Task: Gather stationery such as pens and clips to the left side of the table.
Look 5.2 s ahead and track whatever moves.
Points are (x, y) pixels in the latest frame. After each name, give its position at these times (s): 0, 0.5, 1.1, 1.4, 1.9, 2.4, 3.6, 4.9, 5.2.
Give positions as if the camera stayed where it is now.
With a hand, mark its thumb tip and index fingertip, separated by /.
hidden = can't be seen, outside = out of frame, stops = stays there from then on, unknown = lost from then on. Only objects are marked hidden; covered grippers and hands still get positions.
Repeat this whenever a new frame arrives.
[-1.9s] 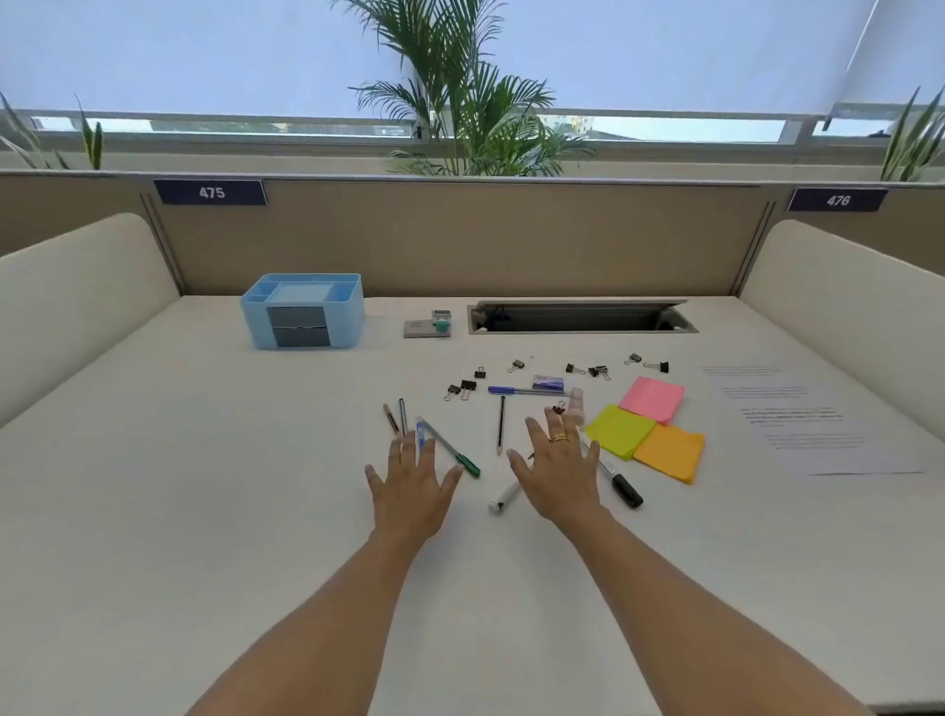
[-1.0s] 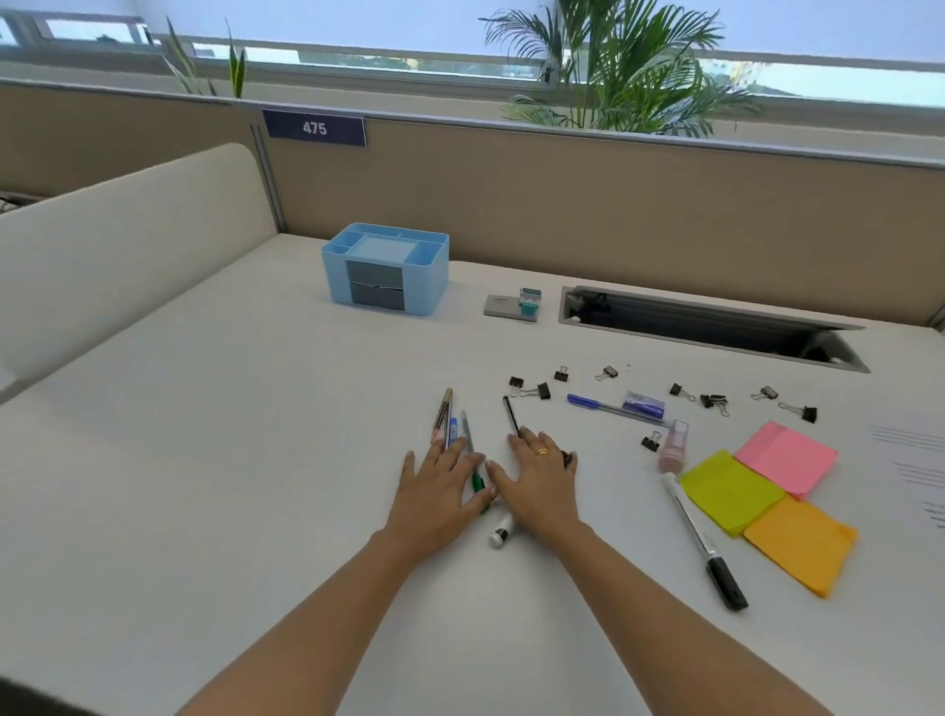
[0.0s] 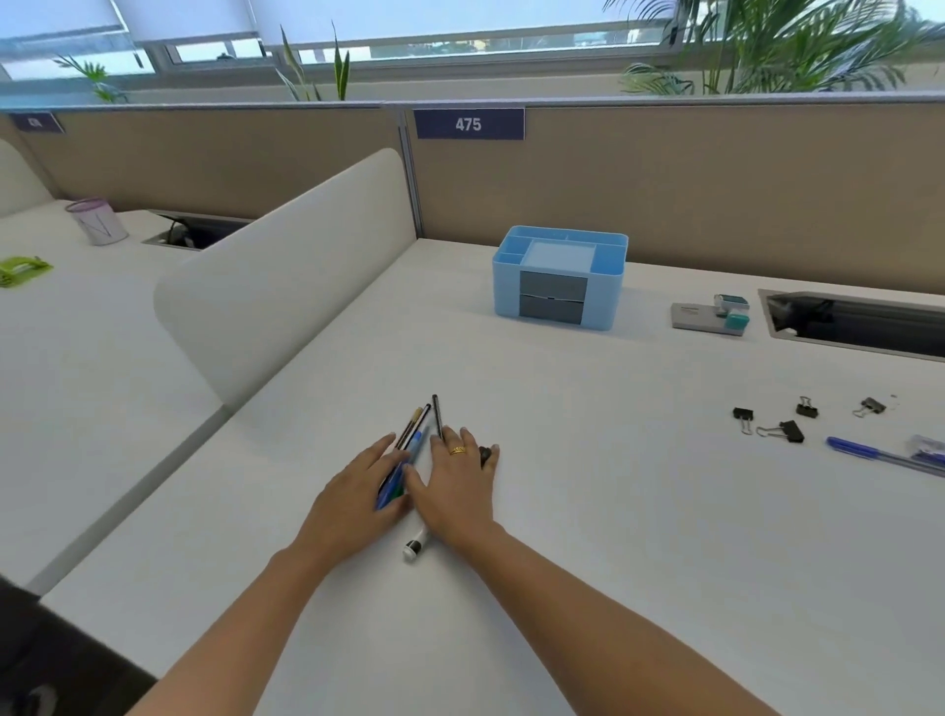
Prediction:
brown pencil: (409, 428) (365, 430) stops
long striped pencil: (415, 431) (382, 456) (382, 456) (382, 456) (382, 456) (382, 456) (382, 456) (365, 419) (378, 402)
light blue pen: (399, 472) (365, 480) stops
green-capped pen: (411, 465) (384, 478) stops
short dark pencil: (439, 418) (431, 432) (431, 432) (431, 432) (431, 432) (431, 432) (431, 432) (395, 403) (398, 395)
white marker with black cap and label: (422, 539) (471, 458) (432, 500) stops
blue-capped ballpoint pen: (890, 458) (890, 458) (864, 451) (856, 453) (783, 455) (771, 454) (674, 471) (445, 474) (438, 473)
blue and white eraser: (929, 449) (929, 449) (929, 449) (929, 449) (929, 449) (929, 449) (657, 453) (424, 455) (421, 452)
pale pink glue tube: outside outside outside outside outside outside (699, 461) (463, 446) (460, 440)
black binder clip: (790, 431) (790, 431) (790, 431) (775, 433) (746, 427) hidden hidden hidden hidden
left hand: (414, 489)/(411, 445) (500, 455)/(495, 425) (698, 468)/(660, 423) (696, 469)/(660, 423) (784, 459)/(712, 401) (771, 459)/(742, 407) (685, 465)/(660, 423) (436, 450)/(414, 417) (435, 445)/(416, 410)
right hand: (408, 460)/(433, 428) (508, 439)/(519, 414) (852, 432)/(887, 414) (804, 434)/(831, 417) (872, 409)/(904, 395) (834, 416)/(859, 396) (709, 447)/(710, 434) (463, 429)/(484, 402) (464, 423)/(487, 393)

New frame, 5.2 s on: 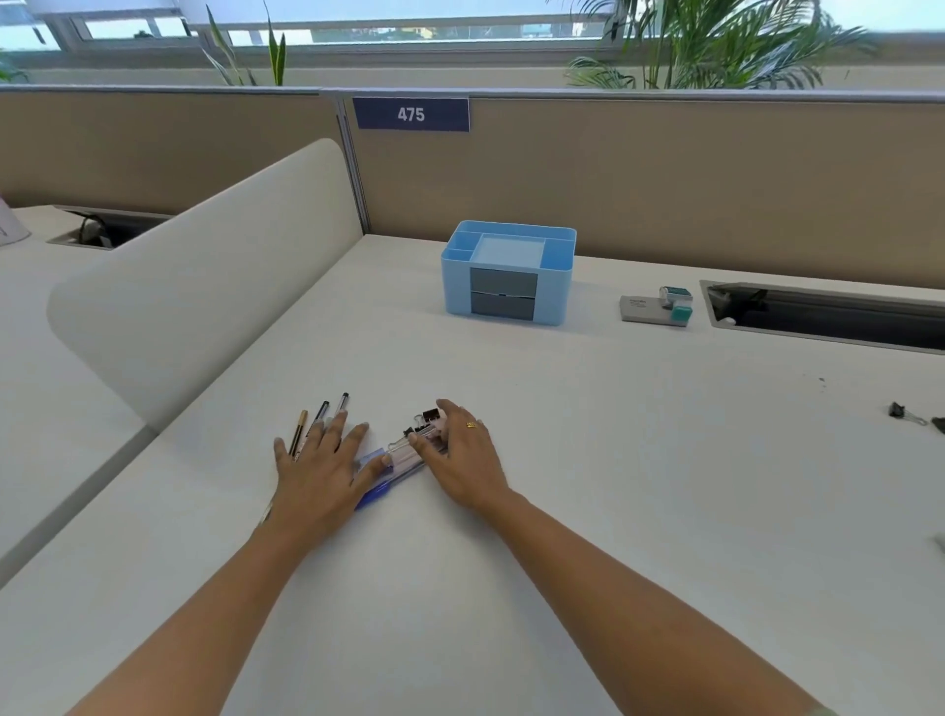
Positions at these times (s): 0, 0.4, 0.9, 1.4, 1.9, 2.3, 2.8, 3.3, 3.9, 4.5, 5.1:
long striped pencil: (319, 415) (310, 459) stops
white marker with black cap: outside outside outside outside (900, 642) (795, 562) (795, 562) (795, 562) (795, 562) (795, 562) (666, 550)
yellow-green sticky note pad: outside outside outside outside (828, 522) (766, 485) (766, 485) (766, 485) (766, 485) (766, 485) (682, 486)
pink sticky note pad: outside outside outside outside (863, 456) (844, 441) (844, 441) (844, 441) (844, 441) (856, 453) (835, 504)
orange sticky note pad: outside outside outside outside (894, 558) (884, 539) (884, 539) (884, 539) (884, 539) (884, 539) (774, 571)
black binder clip: outside outside outside outside outside outside outside outside (895, 401) hidden hidden
left hand: (384, 456)/(365, 418) (517, 477)/(484, 441) (838, 581)/(750, 489) (851, 575)/(774, 495) outside/(860, 499) (876, 527)/(780, 482) (830, 502)/(759, 496) (831, 500)/(760, 494) (813, 499)/(759, 499) (817, 498)/(756, 499) (701, 510)/(652, 466)
right hand: (415, 431)/(439, 397) (522, 467)/(537, 433) outside outside (893, 508)/(884, 477) outside outside outside (862, 374)/(854, 360) (859, 388)/(820, 400) (811, 492)/(834, 466)

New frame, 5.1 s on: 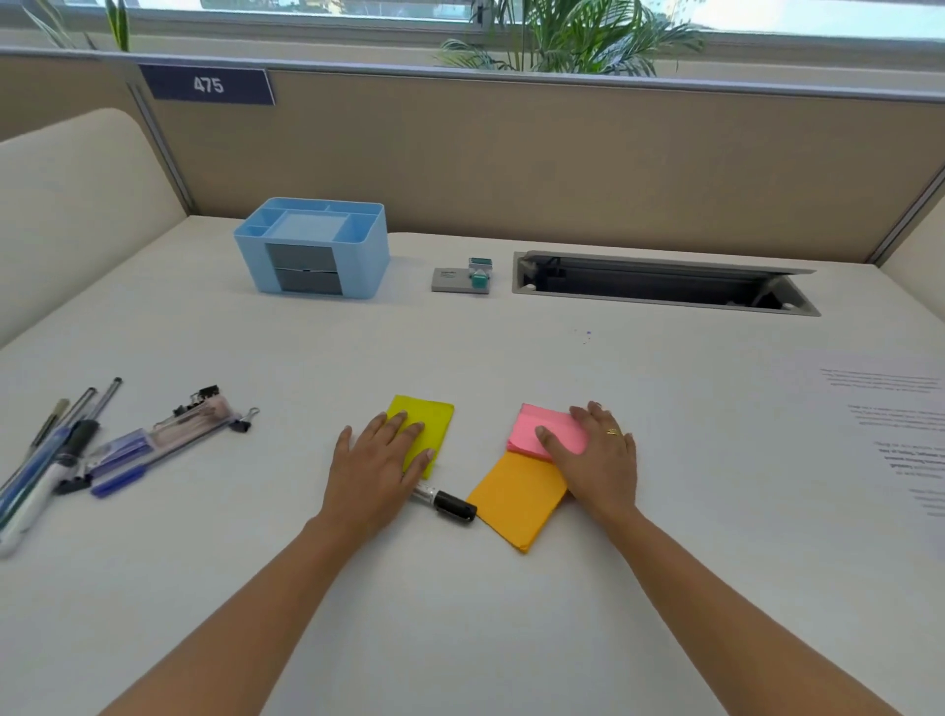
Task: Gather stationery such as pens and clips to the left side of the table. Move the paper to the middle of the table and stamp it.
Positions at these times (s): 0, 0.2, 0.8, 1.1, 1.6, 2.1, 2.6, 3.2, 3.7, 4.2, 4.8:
brown pencil: (49, 425) (49, 425) (49, 425) (50, 419) (47, 410) (44, 410) (58, 402) (46, 411) (46, 411) (46, 411) hidden
long striped pencil: (53, 435) (53, 435) (53, 435) (40, 410) (36, 404) (42, 403) (55, 396) (3, 452) (3, 452) (3, 452) hidden
short dark pencil: (103, 402) (103, 402) (103, 402) (99, 400) (87, 391) (87, 391) (90, 387) (72, 394) (72, 394) (72, 394) hidden
white marker with black cap and label: (44, 487) (44, 487) (43, 454) (42, 439) hidden hidden hidden outside outside outside hidden
white marker with black cap: (422, 493) (365, 492) (187, 518) stops
blue-capped ballpoint pen: (162, 458) (162, 458) (167, 450) (148, 453) (129, 464) (108, 477) (86, 490) (79, 470) (72, 452) stops
blue and white eraser: (118, 452) (118, 452) (116, 447) (97, 443) (71, 436) (72, 436) (68, 434) (56, 437) (56, 437) (56, 437) hidden
pale pink glue tube: (191, 422) (191, 422) (190, 415) (163, 402) (129, 392) (132, 390) (123, 386) stops
yellow-green sticky note pad: (418, 431) (395, 434) (257, 420) (210, 426) (140, 422) stops
pink sticky note pad: (545, 433) (483, 438) (290, 422) (238, 416) (145, 410) (145, 410) (177, 389) (228, 390) stops
orange sticky note pad: (518, 499) (454, 503) (281, 489) (256, 485) (216, 485) (204, 462) (200, 457) (210, 454) stops
left hand: (428, 450)/(419, 420) (364, 448)/(361, 428) (143, 455)/(111, 424) (123, 466)/(89, 423) (72, 459)/(69, 420) (76, 455)/(60, 415) (73, 455)/(53, 411) (113, 458)/(125, 416) (169, 469)/(170, 436) (399, 507)/(397, 459) (830, 508)/(782, 467)
right hand: (543, 427)/(573, 404) (485, 435)/(524, 410) (316, 417)/(365, 393) (273, 403)/(318, 375) (172, 410)/(220, 370) (84, 504)/(164, 433) (153, 424)/(193, 391) (210, 417)/(249, 387) (247, 451)/(271, 414) (433, 480)/(452, 442) (850, 477)/(849, 467)

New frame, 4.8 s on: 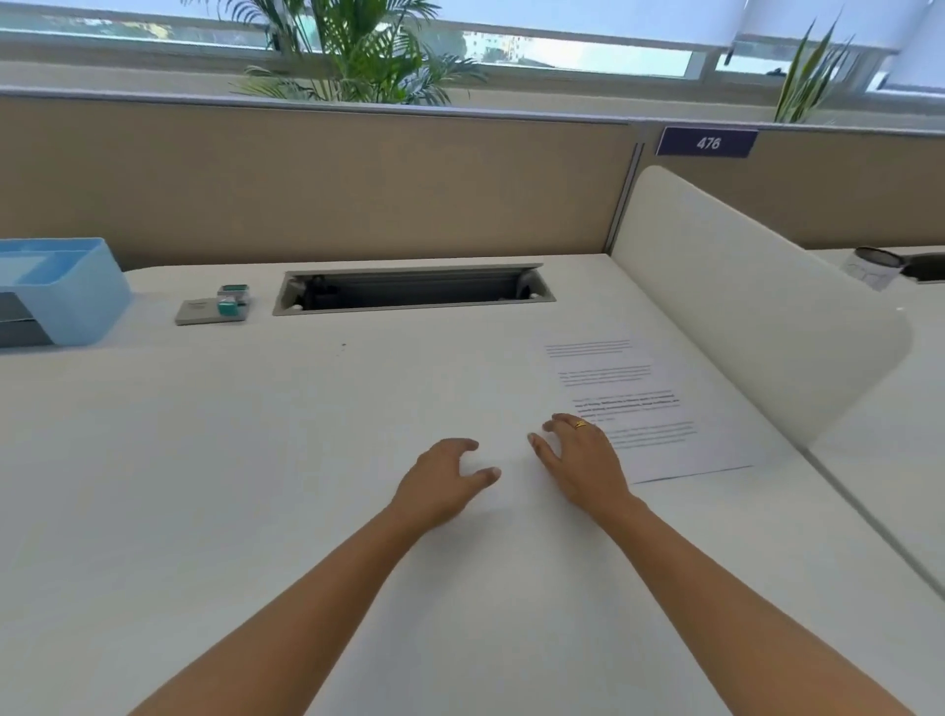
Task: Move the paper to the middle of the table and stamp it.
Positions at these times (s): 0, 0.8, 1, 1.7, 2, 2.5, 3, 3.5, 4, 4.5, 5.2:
printed sheet of paper: (628, 402) (628, 404) (631, 403) (619, 371) (548, 359) (341, 397) (300, 453) (312, 449) (313, 455) (317, 463) (317, 463)
left hand: (496, 466)/(477, 439) (600, 390)/(571, 402) (599, 390)/(579, 399) (582, 387)/(574, 406) (491, 384)/(495, 406) (215, 426)/(215, 418) (155, 485)/(153, 457) (155, 482)/(169, 452) (149, 481)/(167, 452) (150, 484)/(169, 456) (138, 365)/(148, 351)
right hand: (533, 434)/(544, 425) (670, 423)/(706, 409) (671, 424)/(702, 414) (662, 400)/(669, 381) (594, 382)/(601, 362) (370, 427)/(380, 398) (306, 489)/(350, 442) (316, 489)/(341, 457) (340, 483)/(338, 458) (342, 482)/(342, 454) (207, 361)/(222, 348)

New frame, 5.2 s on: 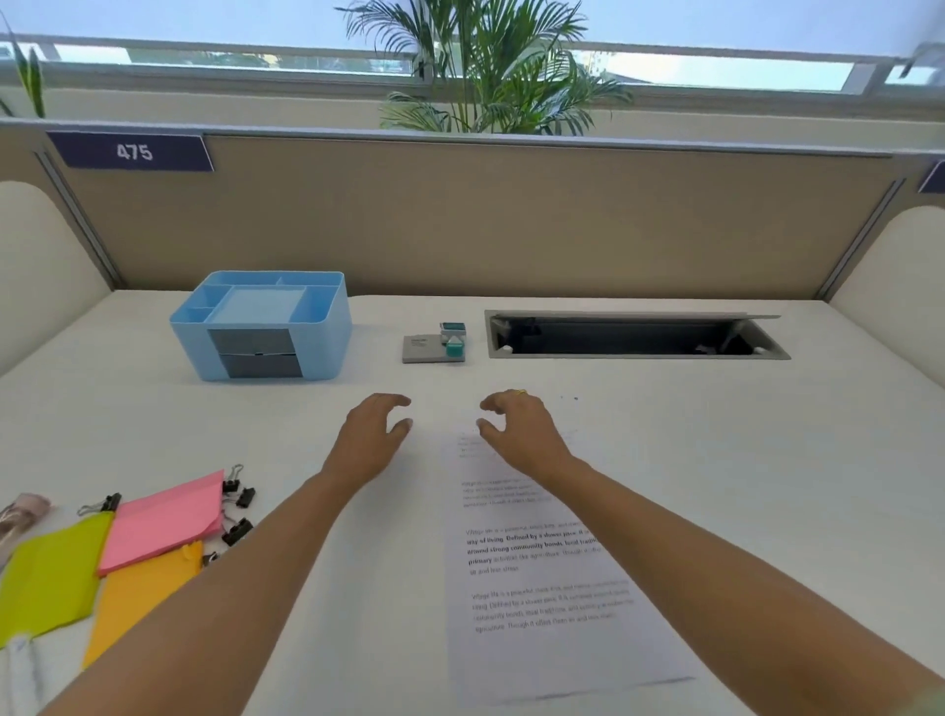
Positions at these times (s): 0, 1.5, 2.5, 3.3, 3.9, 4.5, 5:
stamp with teal handle: (453, 338) (478, 324) (481, 320) (475, 312) (437, 320) (432, 329) (431, 330)
left hand: (408, 415)/(408, 398) (407, 306)/(408, 307) (387, 317)/(387, 331) (422, 362)/(394, 335) stops
right hand: (478, 417)/(481, 401) (483, 327)/(480, 343) (482, 322)/(475, 338) (477, 316)/(478, 323) (432, 297)/(447, 315) (425, 312)/(439, 312) (424, 315)/(438, 315)

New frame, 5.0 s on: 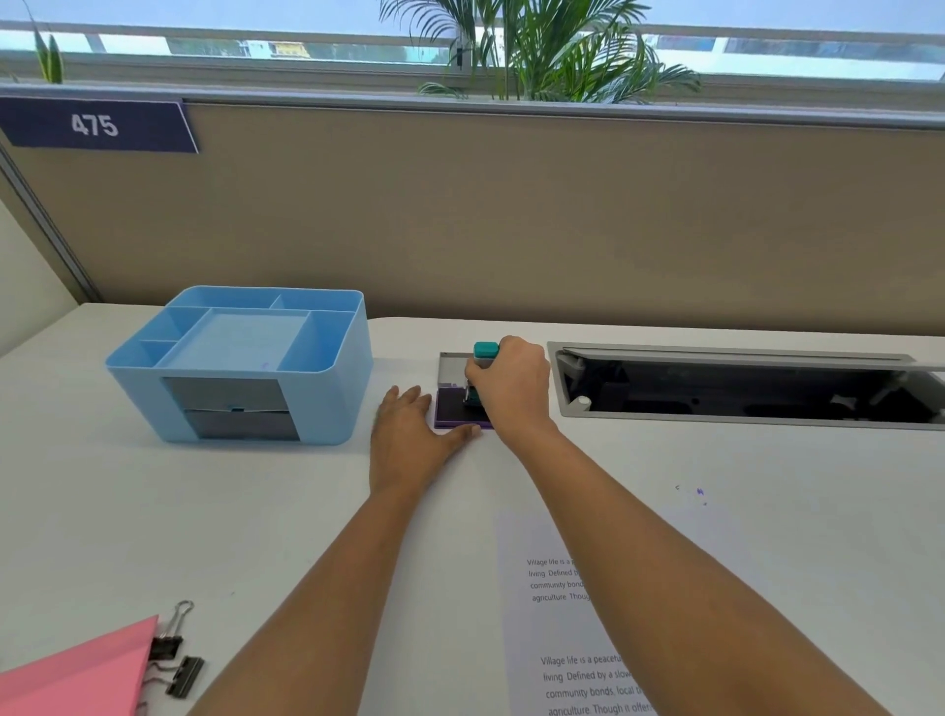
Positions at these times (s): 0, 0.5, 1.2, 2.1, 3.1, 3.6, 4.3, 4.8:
right hand: (474, 355)/(492, 355) (476, 353)/(491, 348) (468, 375)/(494, 361) (474, 361)/(490, 359) (469, 352)/(491, 343) (474, 354)/(488, 351) (473, 364)/(489, 359) (464, 378)/(487, 362)

